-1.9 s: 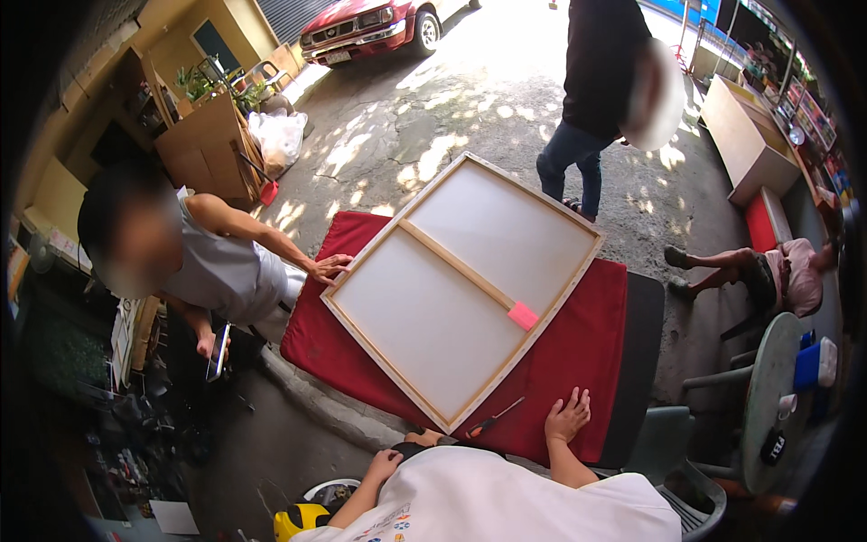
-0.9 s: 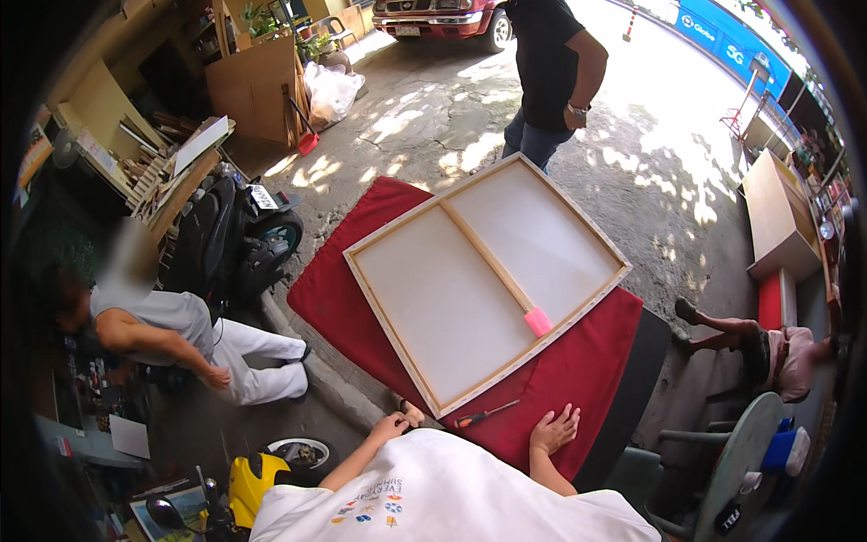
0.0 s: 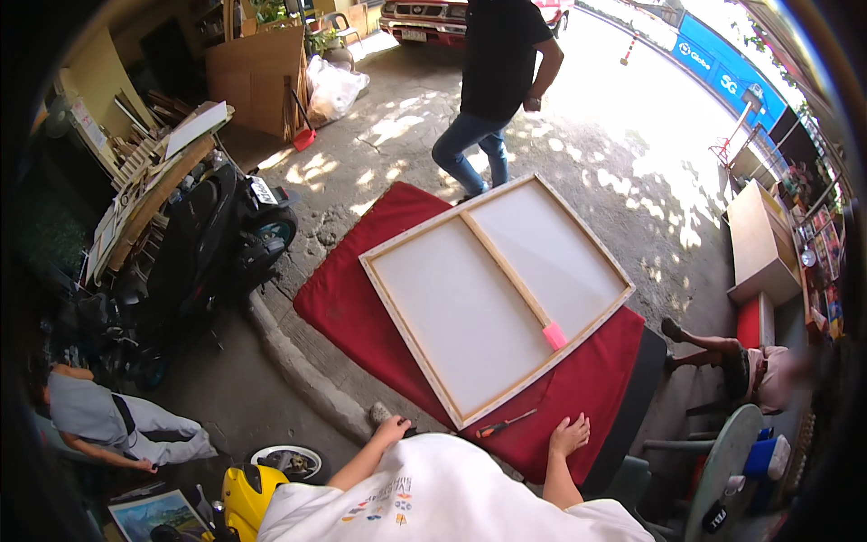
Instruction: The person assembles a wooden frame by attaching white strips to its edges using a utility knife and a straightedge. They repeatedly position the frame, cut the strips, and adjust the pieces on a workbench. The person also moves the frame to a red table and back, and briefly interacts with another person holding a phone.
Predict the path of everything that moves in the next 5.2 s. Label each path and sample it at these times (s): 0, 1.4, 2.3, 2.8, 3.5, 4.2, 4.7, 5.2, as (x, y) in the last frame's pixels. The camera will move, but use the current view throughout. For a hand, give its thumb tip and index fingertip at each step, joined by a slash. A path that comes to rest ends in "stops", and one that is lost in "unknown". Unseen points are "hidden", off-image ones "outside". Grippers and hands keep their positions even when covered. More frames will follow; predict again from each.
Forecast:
large floral canvas with pink tag on its wooden back: (501, 287) (501, 287) (501, 287) (498, 284) (466, 264) (257, 199) (93, 248) (52, 387)
left hand: (411, 419)/(405, 419) (323, 428)/(326, 435) (254, 337)/(255, 336) (372, 315)/(381, 295) (392, 352)/(393, 335) (295, 333)/(283, 326) (163, 315)/(158, 316) (112, 388)/(107, 383)
right hand: (569, 416)/(584, 410) (346, 325)/(343, 314) (447, 298)/(458, 290) (515, 290)/(529, 285) (507, 263)/(512, 258) (285, 165)/(288, 149) (90, 201)/(85, 189) unknown

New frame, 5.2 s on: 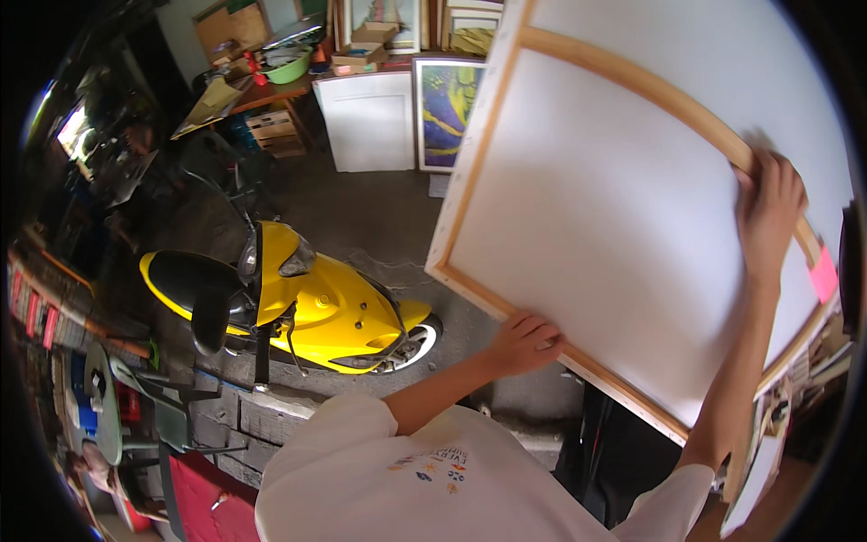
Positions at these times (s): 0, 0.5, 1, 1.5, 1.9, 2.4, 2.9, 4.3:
large floral canvas with pink tag on its wooden back: (650, 169) (500, 108) (470, 141) (450, 83) (408, 83) (361, 96) (358, 90) (362, 79)
left hand: (552, 343)/(561, 343) (482, 264)/(469, 254) (436, 171)/(433, 182) (429, 119)/(421, 124) (377, 107)/(367, 112) (337, 121)/(326, 122) (332, 112)/(323, 113) (347, 95)/(348, 94)
right hand: (744, 167)/(759, 147) (511, 81)/(516, 71) (480, 165)/(486, 163) (465, 167)/(468, 169) (479, 97)/(484, 95) (473, 138)/(479, 145) (466, 141)/(465, 149) (359, 163)/(359, 172)

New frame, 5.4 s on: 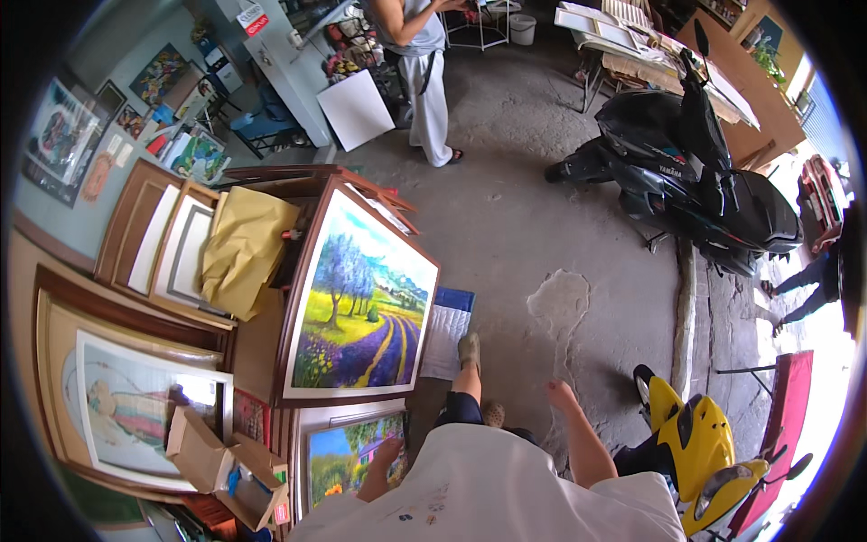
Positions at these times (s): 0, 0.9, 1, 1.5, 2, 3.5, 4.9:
left hand: (406, 441)/(402, 442) (444, 274)/(437, 286) (441, 263)/(433, 277) (447, 167)/(444, 178) (425, 169)/(421, 179) (529, 67)/(527, 70) (597, 40)/(592, 35)
right hand: (543, 383)/(546, 385) (557, 288)/(557, 296) (554, 280)/(555, 289) (551, 183)/(551, 191) (446, 159)/(451, 165) (593, 102)/(590, 106) (632, 58)/(632, 61)

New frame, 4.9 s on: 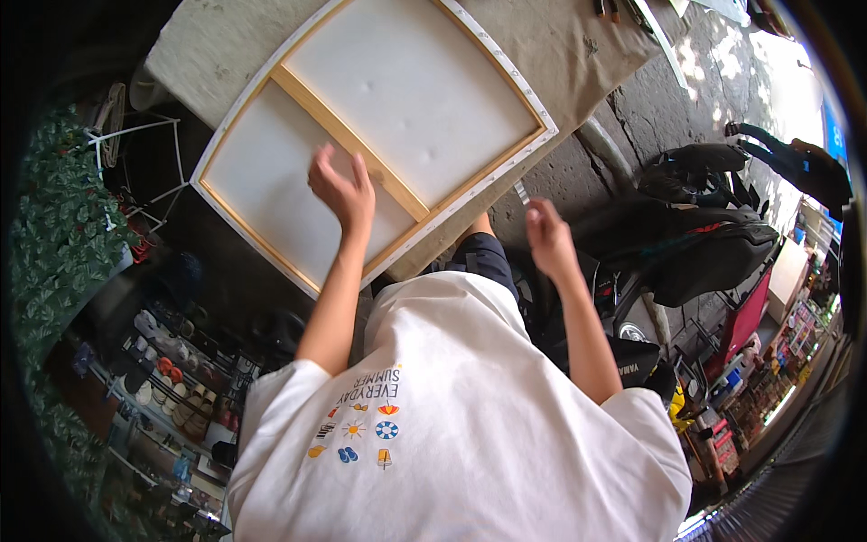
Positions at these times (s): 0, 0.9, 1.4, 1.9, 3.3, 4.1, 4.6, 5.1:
black-handled screwdriver: (528, 206) (484, 213) (485, 212) (494, 223) (513, 175) (435, 228) (372, 277) (377, 324)
left hand: (364, 157)/(333, 150) (337, 116)/(311, 100) (339, 117)/(312, 101) (332, 115)/(308, 99) (325, 294)/(327, 292) (338, 304)/(341, 302) (345, 329)/(348, 325) (349, 339)/(351, 339)
right hand: (531, 211)/(531, 204) (489, 226)/(485, 219) (490, 221)/(485, 218) (490, 232)/(494, 230) (493, 162)/(493, 166) (419, 223)/(420, 225) (357, 279)/(359, 278) (381, 332)/(383, 322)

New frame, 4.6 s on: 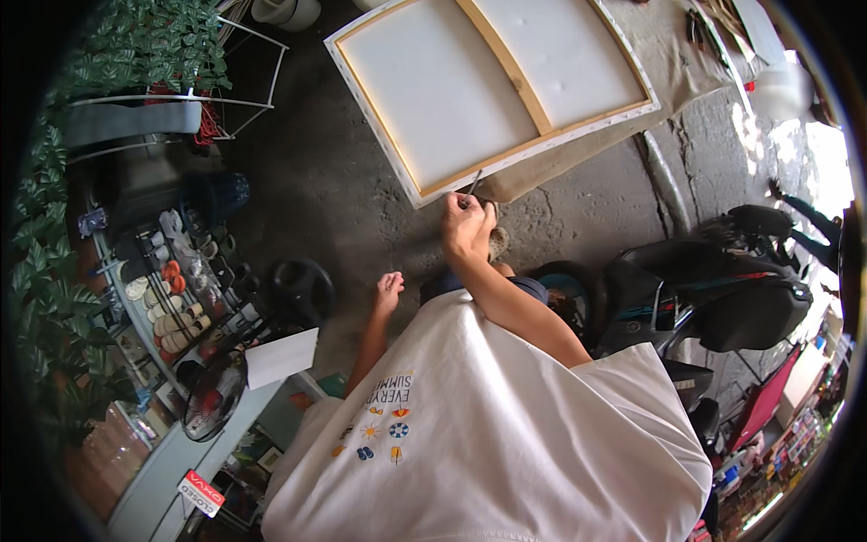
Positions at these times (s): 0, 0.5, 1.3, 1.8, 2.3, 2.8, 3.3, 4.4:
smaller white canvas on wooden stretcher: (494, 75) (494, 75) (494, 75) (498, 60) (510, 61) (474, 2) (518, 10) (498, 32)
black-handled screwdriver: (470, 192) (451, 255) (638, 234) (676, 57) (664, 21) stops
left hand: (397, 271)/(399, 271) (392, 291)/(393, 293) (420, 99)/(412, 82) (490, 99)/(512, 77) (495, 103)/(502, 90) (490, 22)/(486, 9) (537, 20)/(525, 7) (459, 167)/(455, 171)
right hand: (449, 194)/(450, 197) (450, 267)/(453, 260) (625, 239)/(632, 234) (669, 63)/(673, 57) (690, 42)/(692, 41) (688, 30)/(686, 32) outside outside

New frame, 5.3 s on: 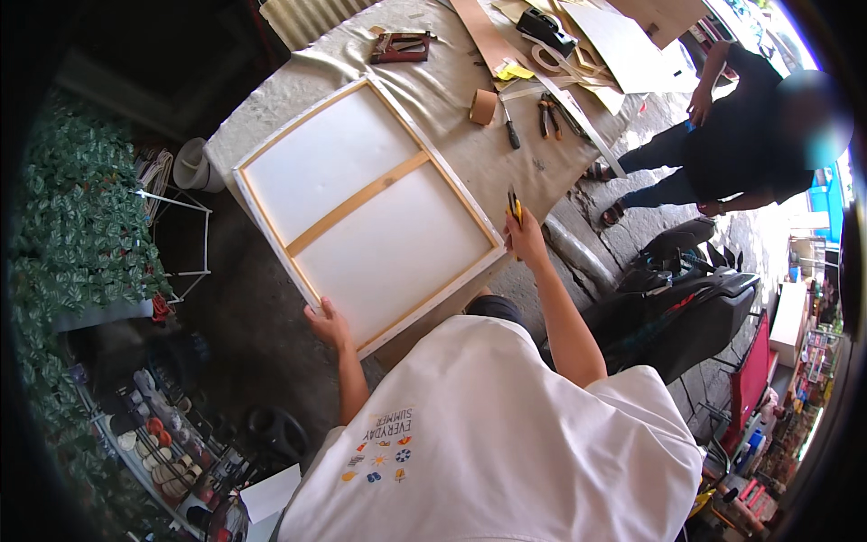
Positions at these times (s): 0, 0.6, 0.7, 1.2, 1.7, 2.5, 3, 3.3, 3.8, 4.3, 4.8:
smaller white canvas on wooden stretcher: (363, 210) (359, 220) (347, 221) (347, 221) (347, 221) (347, 221) (347, 221) (347, 221) hidden hidden hidden
yellow utility knife: (515, 210) (492, 174) (489, 180) (519, 215) (515, 185) (359, 316) (345, 458) (319, 512) outside outside (420, 514)
left hand: (324, 298)/(310, 305) (340, 314)/(321, 321) (365, 303)/(345, 303) (365, 274)/(353, 274) (326, 358)/(310, 370) outside outside (328, 527)/(326, 514) outside outside (419, 509)/(415, 499)
right hand: (508, 213)/(507, 219) (484, 179)/(486, 173) (485, 185)/(485, 179) (508, 221)/(509, 218) (499, 180)/(506, 180) (350, 312)/(342, 310) (352, 457)/(319, 441) (323, 508)/(307, 504) outside outside outside

